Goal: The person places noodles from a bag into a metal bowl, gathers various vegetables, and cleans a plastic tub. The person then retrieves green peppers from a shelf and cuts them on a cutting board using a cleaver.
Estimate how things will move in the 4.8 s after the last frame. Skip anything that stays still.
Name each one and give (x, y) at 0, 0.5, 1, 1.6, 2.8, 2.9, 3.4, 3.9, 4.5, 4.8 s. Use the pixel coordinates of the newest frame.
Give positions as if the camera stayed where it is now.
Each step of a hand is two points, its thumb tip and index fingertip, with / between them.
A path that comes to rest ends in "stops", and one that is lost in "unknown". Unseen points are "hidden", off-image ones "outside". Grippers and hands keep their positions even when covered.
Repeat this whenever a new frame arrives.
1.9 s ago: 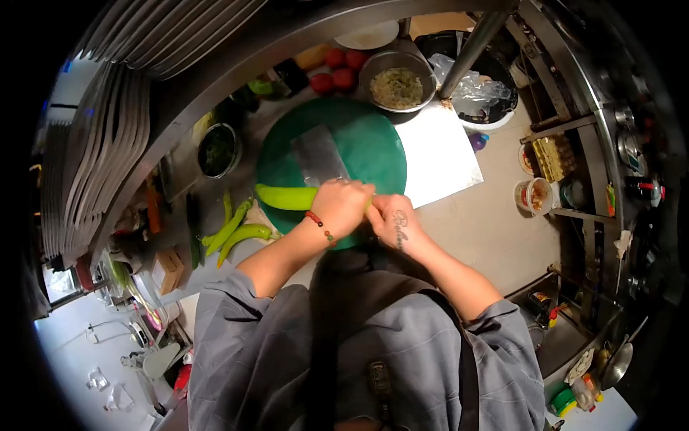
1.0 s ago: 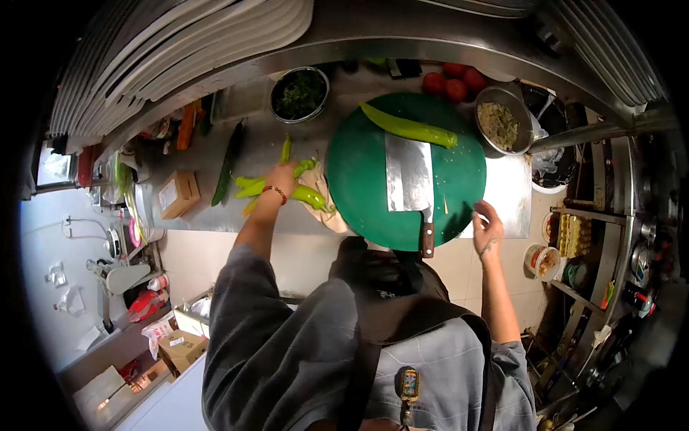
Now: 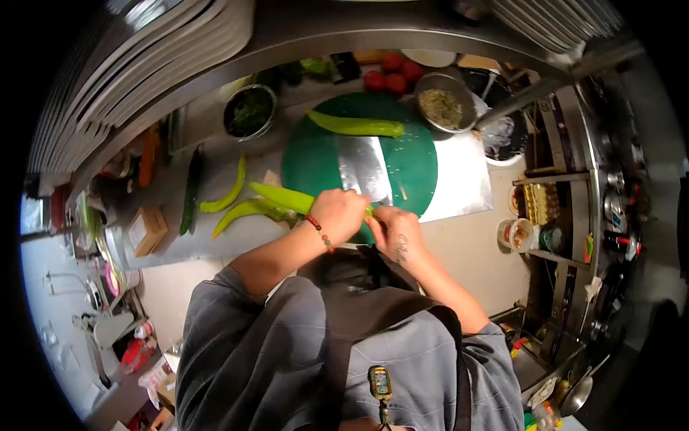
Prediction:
slender green pepper: (305, 203) (331, 142) (392, 104) stops
curved green pepper with orange tip: (248, 208) (248, 208) (238, 211) (288, 241) (417, 217) (421, 217) (362, 158) (314, 155) stops
hook-shaped green pepper: (233, 193) (233, 193) (233, 193) (233, 193) (233, 193) (233, 193) (233, 193) (233, 193) (253, 206) (277, 231)
left hand: (361, 214)/(358, 208) (381, 164)/(390, 145) (260, 212)/(267, 198) (295, 242)/(297, 228) (411, 218)/(420, 213) (415, 219)/(424, 213) (368, 163)/(376, 156) (227, 174)/(222, 160) (224, 204)/(237, 192) (268, 229)/(244, 193)
right hand: (369, 218)/(378, 223) (493, 183)/(492, 190) (444, 164)/(447, 150) (310, 253)/(319, 250) (439, 232)/(442, 233) (446, 235)/(451, 235) (516, 156)/(524, 143) (420, 224)/(418, 211) (286, 234)/(291, 221) (316, 250)/(317, 245)

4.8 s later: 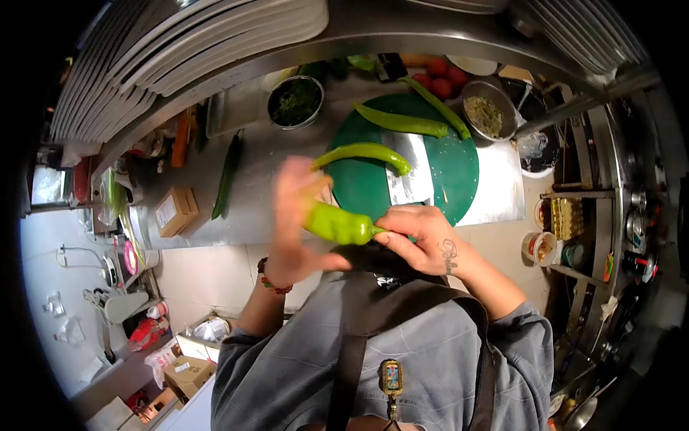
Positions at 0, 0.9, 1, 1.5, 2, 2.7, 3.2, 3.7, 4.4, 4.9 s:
hook-shaped green pepper: (328, 220) (389, 216) (382, 215) (413, 244) (354, 161) (361, 155) stops
thick green pepper: (362, 62) (362, 62) (362, 62) (362, 62) hidden hidden (391, 184) (415, 216) (364, 196) (361, 181)
left hand: (333, 214)/(311, 176) (446, 244)/(443, 233) (442, 238)/(439, 228) (434, 248)/(430, 238) (410, 182)/(426, 169) (374, 73)/(369, 67) (412, 220)/(434, 204) (460, 249)/(464, 237) (407, 213)/(411, 191) (364, 185)/(386, 153)
right hand: (381, 239)/(381, 234) (459, 249)/(465, 250) (454, 242)/(460, 244) (461, 257)/(466, 258) (546, 157)/(556, 151) (463, 252)/(469, 239) (438, 237)/(454, 228) (465, 256)/(476, 257) (565, 183)/(566, 185) (426, 216)/(436, 189)

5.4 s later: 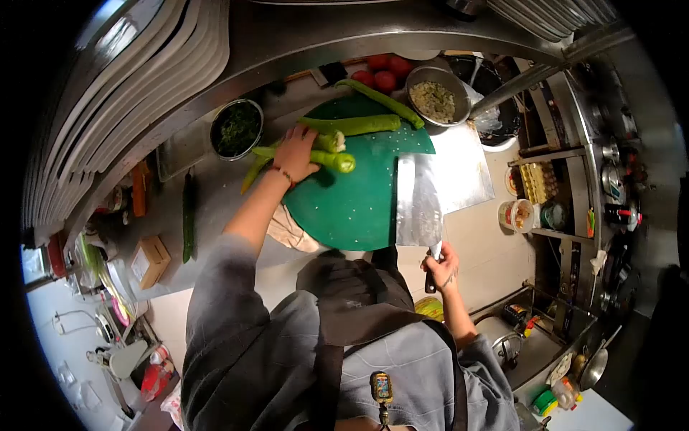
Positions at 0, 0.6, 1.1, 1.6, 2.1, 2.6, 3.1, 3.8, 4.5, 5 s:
hook-shaped green pepper: (317, 140) (337, 88) (322, 106) (322, 106) (322, 106) (322, 106) (322, 106) (322, 106) (322, 106) (350, 139)
thick green pepper: (310, 157) (328, 118) (329, 125) (329, 125) (329, 125) (329, 125) (329, 125) (329, 125) (329, 125) (345, 154)
cleaver with wooden handle: (420, 205) (418, 176) (384, 189) (424, 219) (344, 221) (511, 170) (554, 152) (540, 183) (517, 219) (522, 257)
left hand: (315, 164)/(314, 130) (345, 117)/(342, 91) (328, 160)/(324, 144) (351, 217)/(357, 197) (339, 206)/(326, 183) (511, 239)/(533, 226) (557, 137)/(565, 125) (552, 73)/(554, 73) (340, 267)/(351, 252) (351, 169)/(350, 127)
right hand: (428, 257)/(429, 247) (421, 217)/(422, 218) (399, 231)/(402, 225) (417, 262)/(418, 261) (351, 265)/(354, 257) (508, 221)/(509, 216) (564, 186)/(564, 184) (546, 210)/(545, 210) (519, 243)/(517, 246) (488, 315)/(504, 289)

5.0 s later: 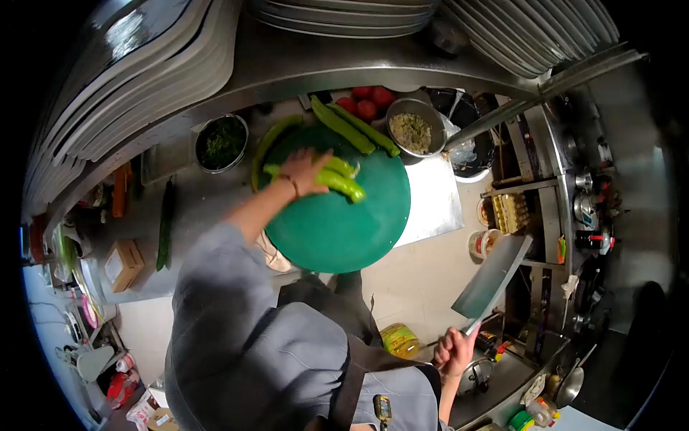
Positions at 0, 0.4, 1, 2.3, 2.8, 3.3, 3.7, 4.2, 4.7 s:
hook-shaped green pepper: (328, 164) (345, 199) (326, 200) stops
thick green pepper: (323, 178) (350, 220) (330, 232) (334, 224) (333, 227) (334, 224) (338, 218) (340, 218) (353, 219)
cleaver with wooden handle: (490, 280) (452, 218) (379, 224) (385, 246) (373, 240) (371, 238) (371, 229) (384, 247) (396, 246)
left hand: (327, 192)/(330, 152) (320, 233)/(323, 201) (305, 245)/(299, 233) (316, 230)/(315, 218) (321, 232)/(321, 222) (322, 226)/(318, 217) (322, 225)/(320, 215) (327, 224)/(320, 215) (344, 219)/(346, 206)
right hand: (457, 335)/(472, 311) (404, 292)/(425, 266) (385, 297)/(398, 265) (400, 292)/(398, 295) (385, 283)/(384, 286) (381, 279)/(379, 279) (379, 270)/(377, 270) (403, 285)/(398, 280) (421, 284)/(417, 279)

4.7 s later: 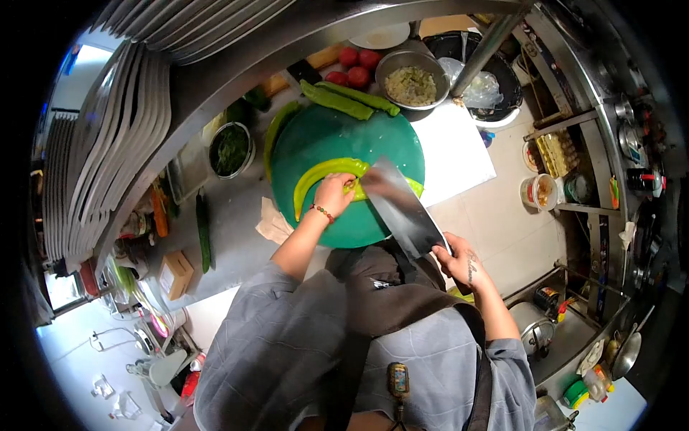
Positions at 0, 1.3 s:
cleaver with wooden handle: (405, 211) (431, 217)
left hand: (352, 192)/(352, 179) (497, 62)/(487, 61)
right hand: (436, 250)/(433, 244) (455, 243)/(451, 239)

